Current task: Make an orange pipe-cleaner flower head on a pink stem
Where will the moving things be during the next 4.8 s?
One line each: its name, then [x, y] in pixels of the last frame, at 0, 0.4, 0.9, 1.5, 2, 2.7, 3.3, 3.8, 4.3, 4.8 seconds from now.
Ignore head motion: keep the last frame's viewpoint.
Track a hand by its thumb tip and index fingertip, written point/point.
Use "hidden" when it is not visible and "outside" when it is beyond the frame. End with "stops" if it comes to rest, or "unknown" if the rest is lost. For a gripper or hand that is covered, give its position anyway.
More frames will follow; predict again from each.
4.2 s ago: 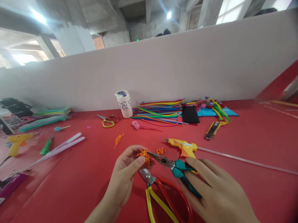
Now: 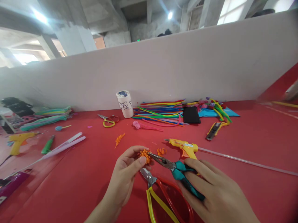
right hand: [184, 177]/[179, 181] [185, 176]/[179, 179] [185, 175]/[180, 178] [186, 177]/[179, 180] [187, 178]/[180, 176] [185, 175]/[180, 177] [185, 176]/[179, 180] [190, 179]/[182, 176] [187, 173]/[184, 175] [185, 175]/[180, 178]

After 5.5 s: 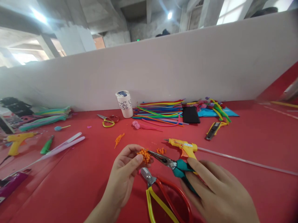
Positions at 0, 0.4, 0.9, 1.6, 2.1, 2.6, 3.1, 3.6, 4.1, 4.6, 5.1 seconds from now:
right hand: [189, 178]/[182, 177] [187, 174]/[183, 174] [183, 176]/[181, 181] [183, 177]/[180, 180] [191, 178]/[182, 175] [186, 174]/[182, 175] [182, 178]/[180, 183] [186, 176]/[180, 179] [186, 174]/[184, 175] [184, 176]/[182, 179] [184, 176]/[180, 179]

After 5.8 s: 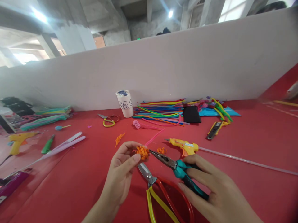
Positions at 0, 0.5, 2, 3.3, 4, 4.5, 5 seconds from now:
left hand: [139, 153]/[139, 148] [142, 156]/[141, 150] [143, 155]/[142, 147] [143, 155]/[143, 149] [145, 157]/[144, 151] [145, 155]/[143, 150] [142, 154]/[141, 147]
right hand: [181, 180]/[181, 184] [182, 180]/[179, 184] [180, 178]/[179, 182] [186, 175]/[183, 175] [187, 174]/[182, 179] [189, 178]/[182, 174] [184, 177]/[180, 181]

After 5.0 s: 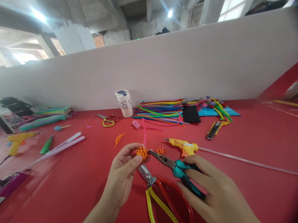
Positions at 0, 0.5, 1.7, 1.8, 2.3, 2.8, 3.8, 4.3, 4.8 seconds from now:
left hand: [141, 154]/[141, 147] [143, 156]/[143, 149] [144, 155]/[143, 148] [145, 155]/[144, 148] [147, 158]/[144, 150] [144, 155]/[143, 149] [146, 156]/[144, 149] [146, 159]/[145, 152] [145, 156]/[144, 151]
right hand: [183, 177]/[180, 181] [183, 177]/[179, 182] [187, 175]/[183, 179] [187, 175]/[182, 178] [183, 177]/[181, 184] [183, 176]/[178, 179] [182, 179]/[177, 183] [179, 178]/[181, 190] [183, 176]/[179, 181]

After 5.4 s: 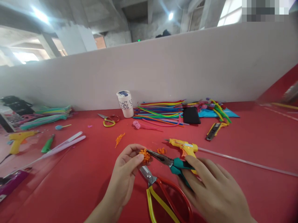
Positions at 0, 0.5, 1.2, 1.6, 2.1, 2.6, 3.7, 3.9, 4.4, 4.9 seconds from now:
left hand: [142, 152]/[142, 149] [145, 154]/[143, 147] [145, 154]/[145, 149] [142, 152]/[141, 149] [145, 154]/[143, 147] [147, 154]/[144, 148] [146, 155]/[141, 147] [147, 155]/[142, 147] [149, 157]/[143, 148] [146, 156]/[142, 147]
right hand: [183, 174]/[181, 173] [181, 174]/[179, 180] [185, 175]/[181, 178] [186, 173]/[183, 174] [181, 175]/[179, 178] [182, 174]/[179, 180] [183, 173]/[179, 177] [183, 175]/[181, 179] [185, 172]/[181, 176] [185, 172]/[182, 173]

